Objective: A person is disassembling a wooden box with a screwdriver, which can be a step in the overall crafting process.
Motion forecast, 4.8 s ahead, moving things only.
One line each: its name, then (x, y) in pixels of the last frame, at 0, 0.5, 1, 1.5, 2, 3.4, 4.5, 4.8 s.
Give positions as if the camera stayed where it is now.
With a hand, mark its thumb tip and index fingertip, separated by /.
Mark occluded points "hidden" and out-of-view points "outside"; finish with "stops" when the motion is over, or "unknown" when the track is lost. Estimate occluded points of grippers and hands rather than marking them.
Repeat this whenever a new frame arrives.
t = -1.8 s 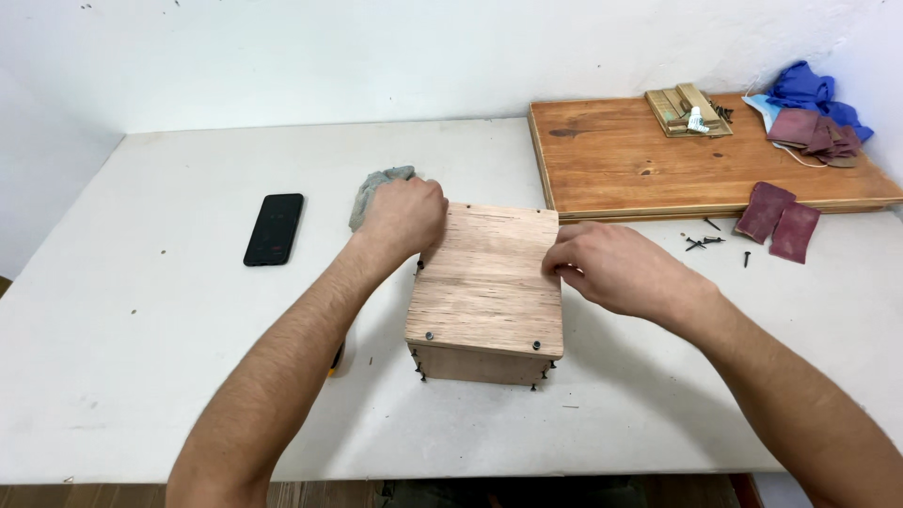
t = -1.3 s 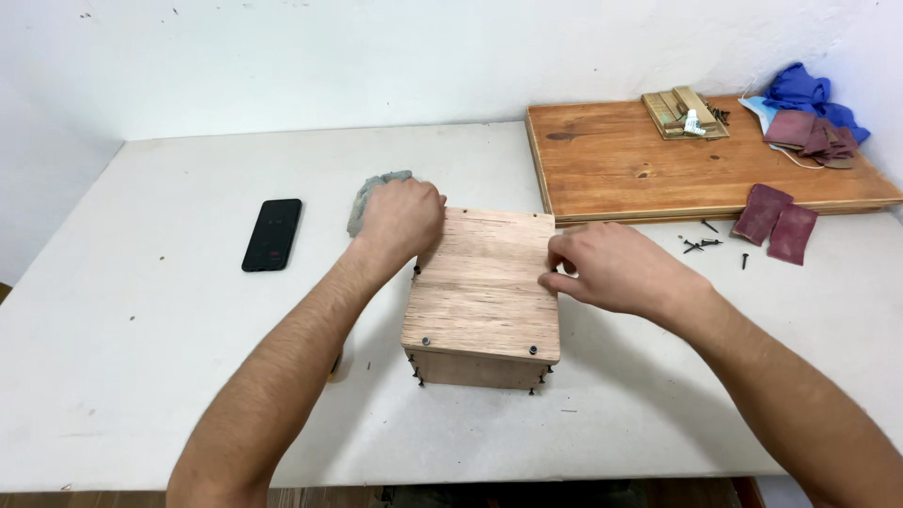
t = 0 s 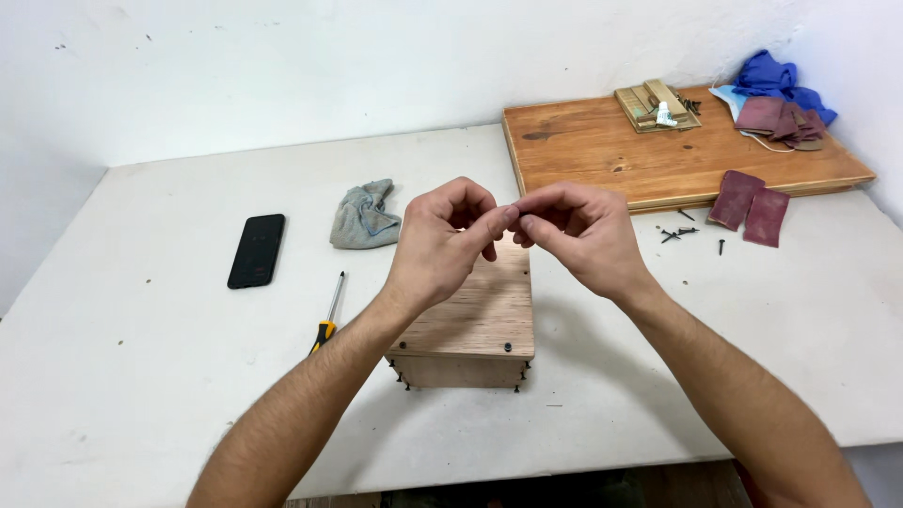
left hand: (510, 209)/(497, 221) (396, 210)/(395, 209) (388, 275)/(380, 288) (393, 276)/(384, 276) (391, 269)/(387, 276) (392, 257)/(375, 281) (458, 307)/(454, 314) (460, 306)/(455, 314)
right hand: (521, 223)/(512, 206) (678, 243)/(678, 235) (534, 306)/(536, 313) (503, 348)/(517, 351) (511, 351)/(522, 354) (490, 361)/(504, 351) (502, 340)/(517, 337) (508, 345)/(507, 352)

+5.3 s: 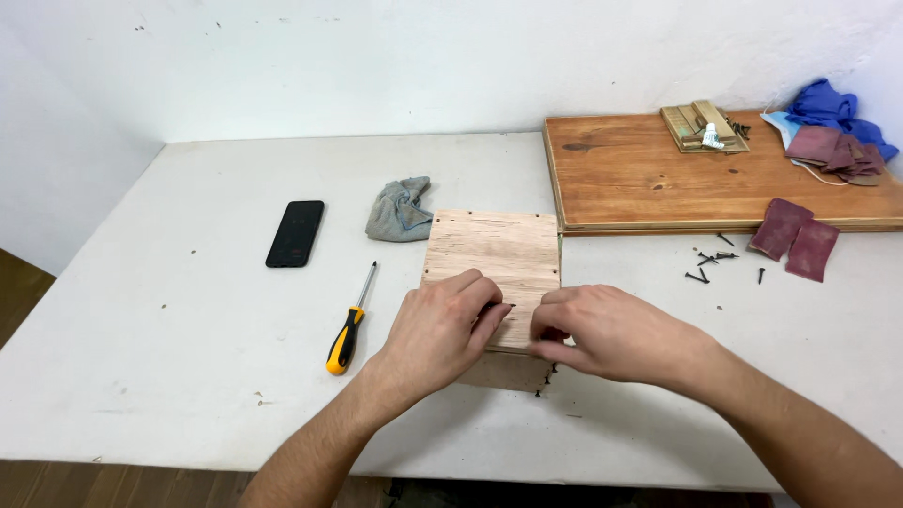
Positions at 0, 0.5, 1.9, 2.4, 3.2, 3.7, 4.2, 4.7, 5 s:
black screw: (508, 305) (534, 302) hidden hidden hidden hidden hidden hidden hidden
left hand: (497, 303)/(495, 310) (533, 305)/(530, 312) (451, 324)/(418, 336) (404, 346)/(420, 341) (476, 340)/(460, 329) (470, 339)/(448, 330) (458, 335)/(453, 336) (458, 333)/(442, 335) (463, 338)/(449, 331)
right hand: (539, 349)/(547, 351) (548, 314)/(531, 305) (507, 361)/(496, 328) (529, 363)/(552, 351) (584, 344)/(571, 359) (574, 348)/(577, 365) (582, 348)/(581, 361) (577, 350)/(578, 351) (565, 360)/(580, 340)

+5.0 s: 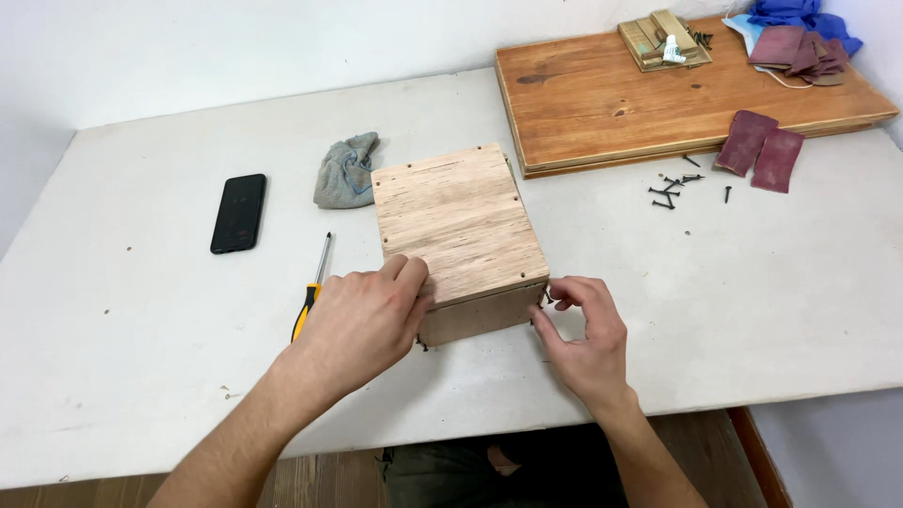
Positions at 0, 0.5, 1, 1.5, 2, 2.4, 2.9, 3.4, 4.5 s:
black screw: hidden hidden hidden (416, 295) (416, 295) (432, 289) (455, 280) (482, 270) hidden
black screw: (547, 296) (545, 301) (548, 302) (517, 316) (465, 268) (466, 268) (467, 266) (492, 271) hidden
left hand: (423, 301)/(409, 295) (422, 282)/(396, 308) (418, 290)/(401, 300) (428, 297)/(404, 282) (424, 305)/(412, 290) (421, 274)/(395, 303) (404, 296)/(407, 303) (474, 260)/(480, 264) (508, 364)/(507, 354)
right hand: (536, 307)/(549, 285) (556, 307)/(545, 304) (548, 310)/(549, 310) (523, 327)/(529, 325) (476, 279)/(469, 272) (477, 278)/(472, 271) (477, 277)/(473, 269) (497, 283)/(497, 264) (682, 188)/(681, 179)

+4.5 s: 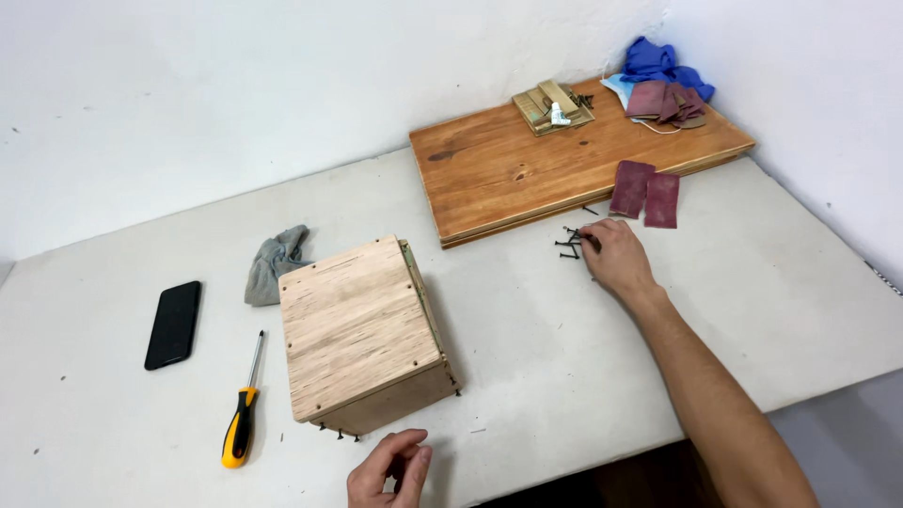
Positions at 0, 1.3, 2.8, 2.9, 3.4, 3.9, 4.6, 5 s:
black screw: (340, 435) (343, 442) (338, 443) (342, 446) (393, 450) (428, 423) (432, 417) (436, 414)
black screw: (453, 381) (446, 404) (442, 402) (447, 403) stops
left hand: (426, 449)/(425, 439) (359, 441)/(346, 444) (340, 444)/(363, 457) (343, 445)/(365, 458) (394, 460)/(411, 470) (431, 428)/(445, 435) (435, 421)/(446, 429) (440, 424)/(451, 438)
right hand: (581, 241)/(580, 232) (451, 389)/(449, 400) (453, 401)/(445, 405) (455, 404)/(447, 408) (453, 396)/(458, 391) (452, 402)/(446, 394) (457, 400)/(445, 395) (463, 403)/(453, 402)

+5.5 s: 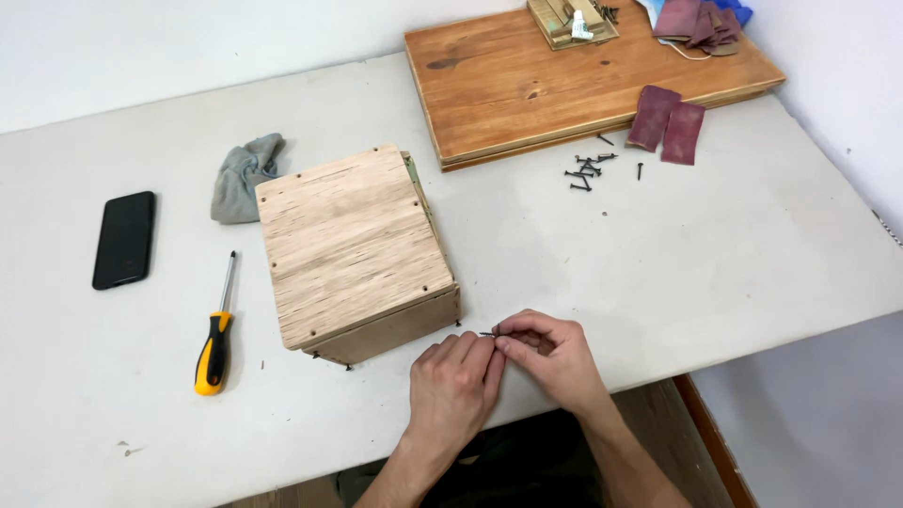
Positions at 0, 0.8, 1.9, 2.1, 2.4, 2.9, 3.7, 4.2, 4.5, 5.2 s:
black screw: (315, 354) (315, 354) (319, 351) (320, 354) (316, 354) (320, 352) (321, 354) (315, 350) (323, 352) (435, 404)
left hand: (498, 344)/(487, 362) (372, 388)/(372, 388) (319, 352)/(319, 366) (329, 351)/(315, 360) (311, 363)/(328, 370) (322, 357)/(326, 364) (335, 355)/(323, 360) (313, 354)/(358, 378) (328, 360)/(341, 368) (425, 402)/(433, 439)
right hand: (499, 344)/(496, 333) (567, 190)/(568, 173) (459, 326)/(470, 333) (453, 329)/(469, 330) (457, 329)/(468, 330) (457, 328)/(467, 337) (455, 328)/(465, 325) (440, 329)/(460, 309) (383, 317)/(376, 283) (450, 427)/(431, 406)

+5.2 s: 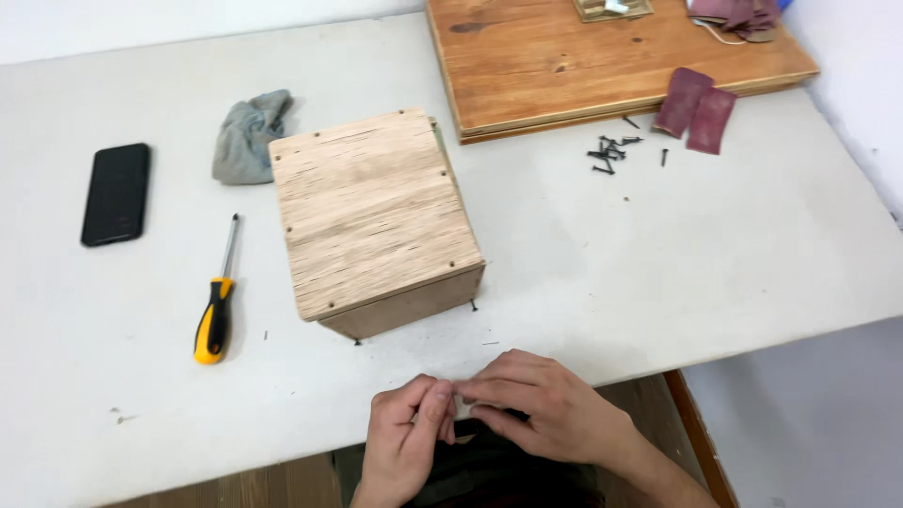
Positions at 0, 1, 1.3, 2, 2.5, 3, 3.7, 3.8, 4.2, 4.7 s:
left hand: (444, 385)/(450, 423) (368, 342)/(359, 351) (360, 341)/(353, 347) (368, 340)/(349, 344) (360, 342)/(357, 355) (373, 345)/(344, 340) (370, 379)/(380, 405) (420, 396)/(407, 428) (399, 311)/(403, 269) (408, 296)/(403, 267)
right hand: (472, 413)/(453, 390) (435, 333)/(404, 228) (424, 306)/(363, 226) (424, 302)/(363, 226) (424, 302)/(364, 226) (423, 305)/(364, 227) (494, 319)/(499, 293) (475, 313)/(487, 305) (471, 308)/(484, 322) (469, 319)/(484, 310)

